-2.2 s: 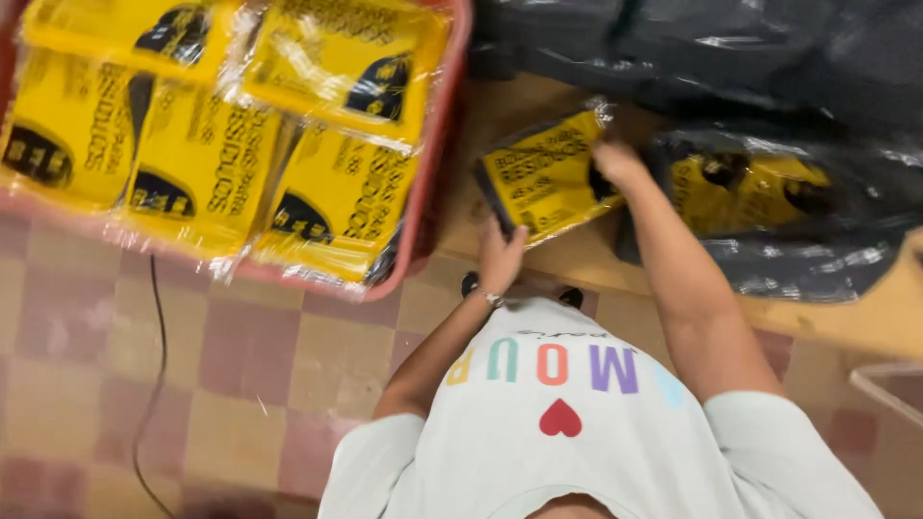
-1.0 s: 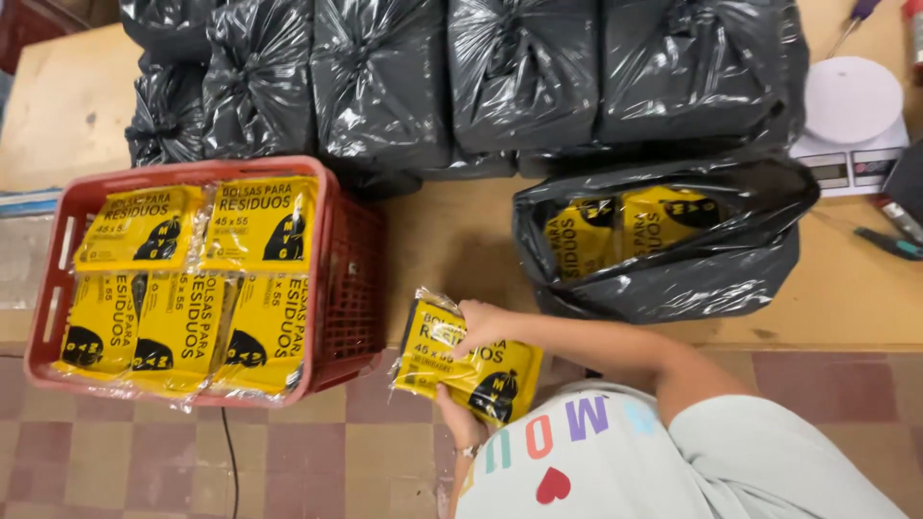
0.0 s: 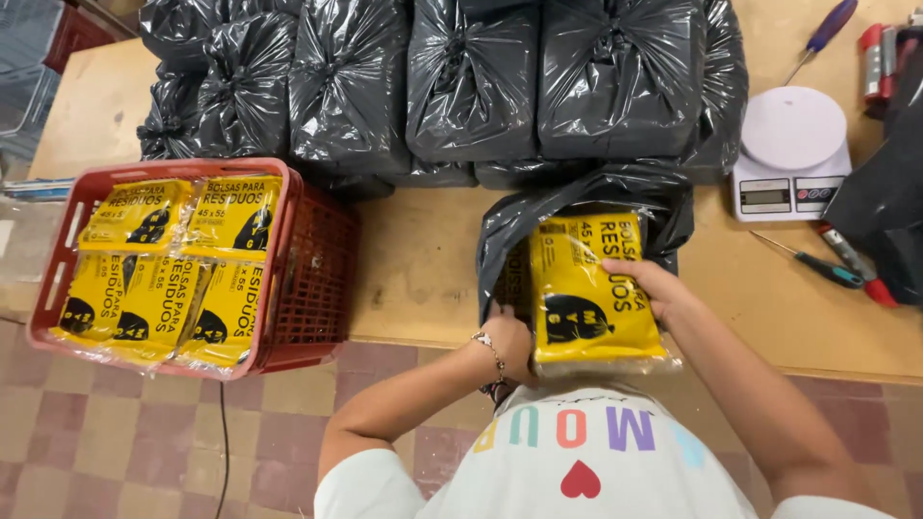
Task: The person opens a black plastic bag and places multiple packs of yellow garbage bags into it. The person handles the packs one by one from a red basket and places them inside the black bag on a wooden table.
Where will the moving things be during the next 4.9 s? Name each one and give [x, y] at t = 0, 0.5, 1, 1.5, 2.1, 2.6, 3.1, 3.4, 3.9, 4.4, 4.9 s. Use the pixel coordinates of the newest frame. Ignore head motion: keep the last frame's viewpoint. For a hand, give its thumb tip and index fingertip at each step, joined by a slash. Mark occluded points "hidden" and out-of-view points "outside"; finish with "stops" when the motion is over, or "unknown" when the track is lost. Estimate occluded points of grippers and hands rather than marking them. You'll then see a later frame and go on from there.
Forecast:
stack of yellow garbage bag packs: [594, 293] [547, 268] [540, 255] [529, 243] [542, 231] stops
open black plastic bag: [577, 252] [578, 259] [559, 250] [553, 241] [564, 248] [554, 249] stops
yellow garbage bag pack: [231, 216] [231, 216] [231, 216] [231, 216] [231, 216] [231, 216] [222, 211] [186, 234] [374, 300] [390, 295] [359, 298]
left hand: [533, 374]/[512, 349] [490, 205]/[482, 202] [474, 310]/[478, 319] [483, 292]/[491, 324] [239, 299]/[244, 293] [262, 227]/[255, 213] [235, 214]/[236, 218] [175, 269]/[176, 261] [375, 352]/[368, 340] [248, 283]/[260, 257] [239, 297]/[242, 270]
right hand: [594, 266]/[598, 270] [545, 243]/[559, 241] [537, 224]/[551, 226] [518, 239]/[550, 221] [541, 225]/[545, 206] [303, 296]/[307, 298] [317, 313]/[318, 311] [283, 315]/[281, 265] [435, 295]/[431, 302] [418, 286]/[441, 257] [393, 292]/[397, 273]

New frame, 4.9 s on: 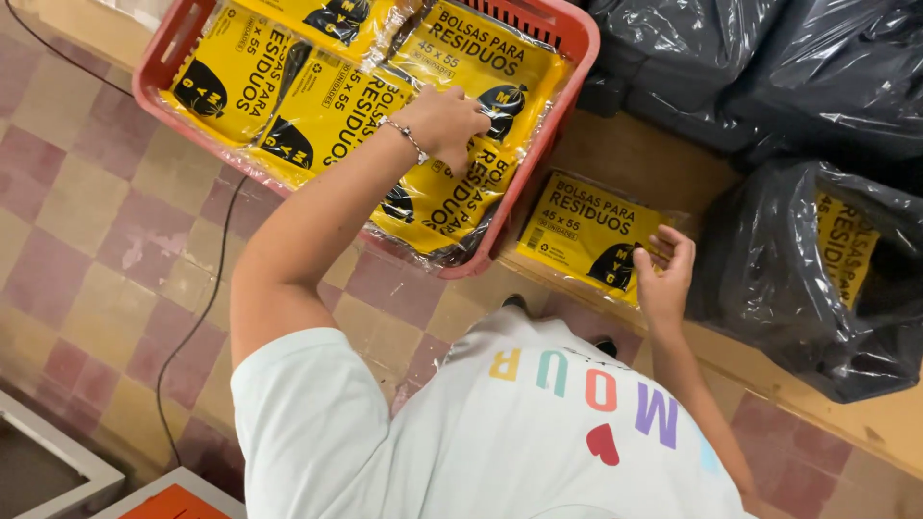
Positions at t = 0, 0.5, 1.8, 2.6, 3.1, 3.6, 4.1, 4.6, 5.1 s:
yellow garbage bag pack: [479, 69] [480, 75] [628, 227] [623, 238] [621, 243] [627, 257] [638, 251] [624, 245] [661, 247]
yellow garbage bag pack: [329, 123] [329, 123] [329, 123] [329, 123] [329, 123] [329, 123] [329, 123] [329, 123] [421, 128]
left hand: [465, 173]/[473, 138] [459, 167]/[462, 151] [589, 279]/[571, 238] [569, 217]/[550, 199] [572, 212]/[547, 202] [590, 229]/[566, 217] [593, 226]/[570, 205] [366, 175]/[356, 167] [409, 160]/[400, 189]
right hand: [642, 250]/[661, 231] [644, 248]/[654, 235] [669, 245]/[671, 248] [677, 252]/[674, 253] [646, 265]/[670, 259] [656, 280]/[674, 268] [656, 261]/[668, 255] [652, 279]/[701, 253] [581, 291]/[593, 243]

